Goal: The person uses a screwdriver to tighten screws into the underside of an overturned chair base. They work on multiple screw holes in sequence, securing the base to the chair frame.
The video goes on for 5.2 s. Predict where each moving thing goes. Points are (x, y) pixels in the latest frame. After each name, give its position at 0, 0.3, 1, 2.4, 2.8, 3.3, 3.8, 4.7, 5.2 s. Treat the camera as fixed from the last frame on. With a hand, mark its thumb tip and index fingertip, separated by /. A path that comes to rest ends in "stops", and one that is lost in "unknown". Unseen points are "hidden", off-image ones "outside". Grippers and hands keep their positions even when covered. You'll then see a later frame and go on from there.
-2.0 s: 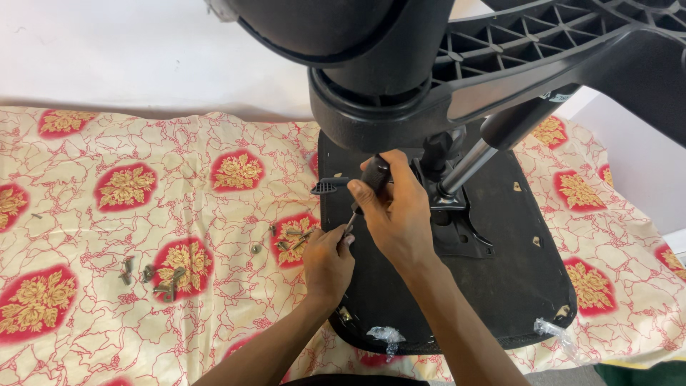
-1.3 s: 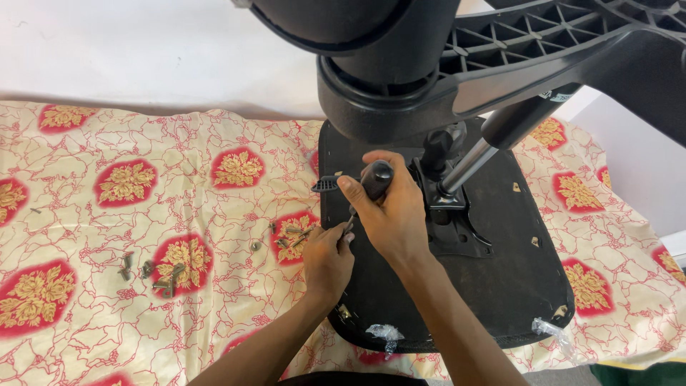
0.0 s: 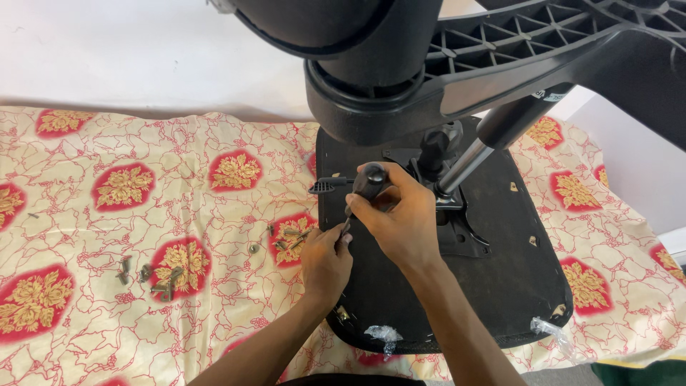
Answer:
right hand: (350, 199)/(361, 172) (337, 197)/(367, 168) (352, 195)/(367, 162) (362, 200)/(371, 157) (351, 197)/(376, 177) (354, 201)/(368, 161) (347, 204)/(362, 169) (346, 207)/(356, 173) (334, 208)/(356, 184)

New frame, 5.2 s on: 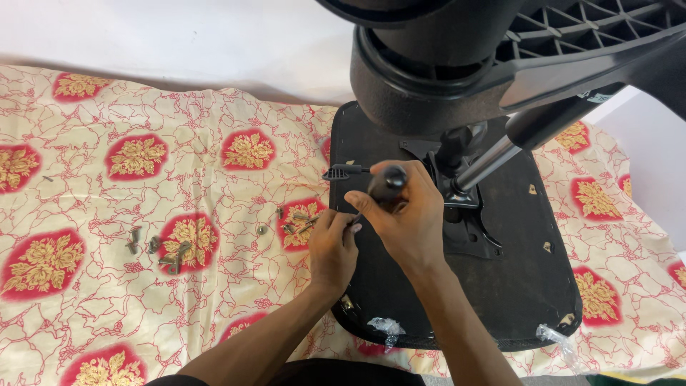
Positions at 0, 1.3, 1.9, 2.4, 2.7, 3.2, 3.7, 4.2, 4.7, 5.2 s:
left hand: (355, 223)/(353, 220) (362, 226)/(351, 209) (353, 225)/(354, 205) (355, 223)/(350, 222) (357, 223)/(355, 215) (351, 224)/(352, 220) (356, 226)/(356, 215) (352, 226)/(356, 214) (356, 223)/(356, 218) (360, 226)/(354, 211)
right hand: (350, 196)/(375, 173) (350, 192)/(377, 181) (357, 199)/(369, 169) (358, 192)/(389, 144) (354, 198)/(380, 158) (358, 198)/(374, 168) (360, 194)/(377, 164) (357, 205)/(368, 175) (348, 203)/(375, 195) (355, 203)/(370, 186)

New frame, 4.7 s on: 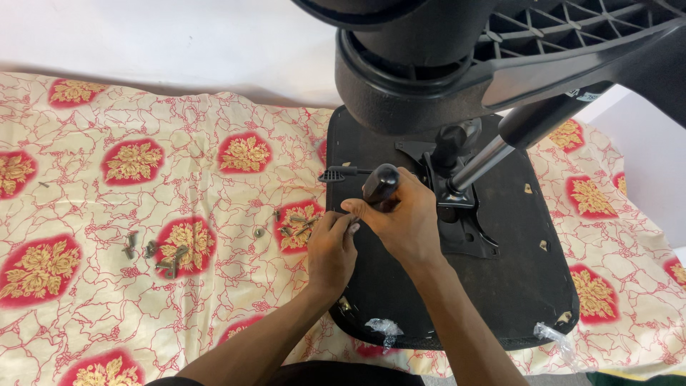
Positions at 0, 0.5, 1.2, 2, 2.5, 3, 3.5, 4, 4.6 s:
black-handled screwdriver: (376, 189) (370, 185) (369, 185) (378, 190) (376, 187) (369, 182) (367, 178) (365, 186) (360, 182)
right hand: (345, 205)/(371, 196) (351, 205)/(367, 188) (354, 198)/(373, 154) (355, 199)/(383, 157) (351, 199)/(390, 155) (357, 196)/(381, 152) (361, 193)/(379, 149) (350, 201)/(378, 159) (355, 200)/(374, 156)

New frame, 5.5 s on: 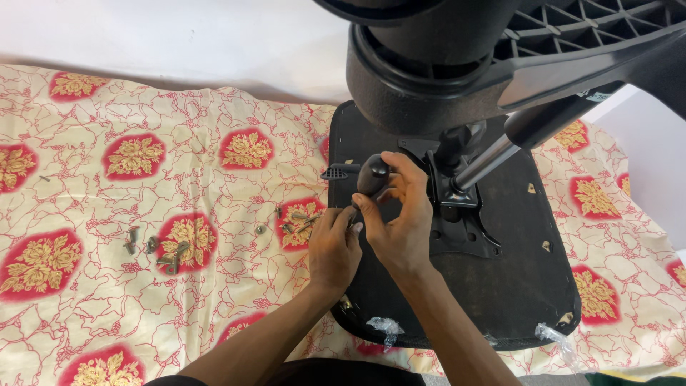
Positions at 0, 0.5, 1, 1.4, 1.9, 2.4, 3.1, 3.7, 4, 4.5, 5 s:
black-handled screwdriver: (370, 181) (373, 185) (382, 188) (373, 182) (380, 189) (372, 183) (372, 184) (368, 184) (379, 185) (382, 183) (370, 178)

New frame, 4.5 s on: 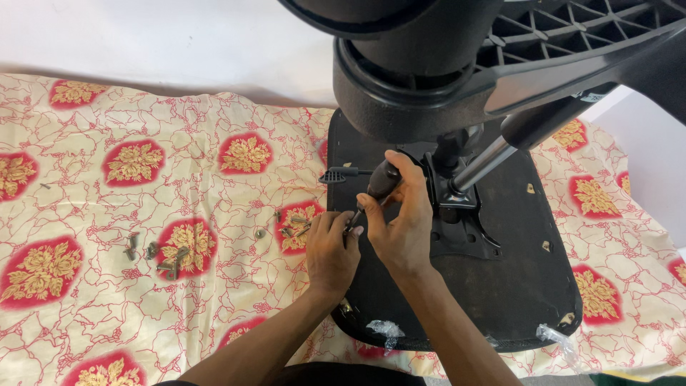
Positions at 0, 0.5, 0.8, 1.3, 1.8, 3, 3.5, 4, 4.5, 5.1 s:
right hand: (360, 193)/(390, 152) (359, 196)/(376, 151) (355, 196)/(382, 153) (356, 195)/(380, 158) (354, 199)/(380, 152) (351, 197)/(383, 160) (351, 200)/(377, 153) (349, 203)/(364, 168) (344, 204)/(366, 181) (345, 205)/(360, 179)

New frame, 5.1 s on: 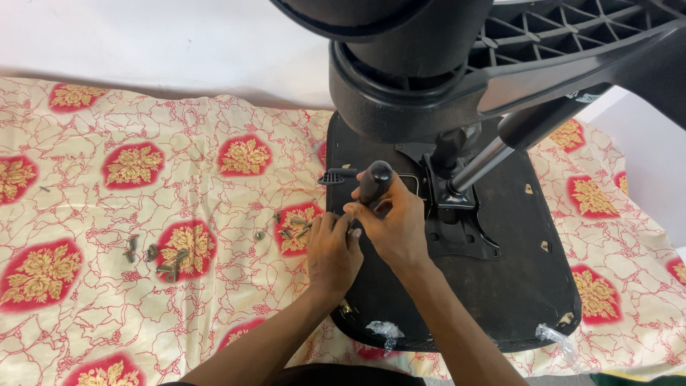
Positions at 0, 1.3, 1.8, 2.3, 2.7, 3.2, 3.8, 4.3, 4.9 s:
right hand: (345, 205)/(360, 179) (347, 202)/(366, 170) (360, 202)/(376, 153) (346, 204)/(372, 164) (348, 197)/(376, 174) (362, 201)/(385, 148) (364, 196)/(379, 149) (349, 193)/(370, 153) (348, 190)/(366, 155)

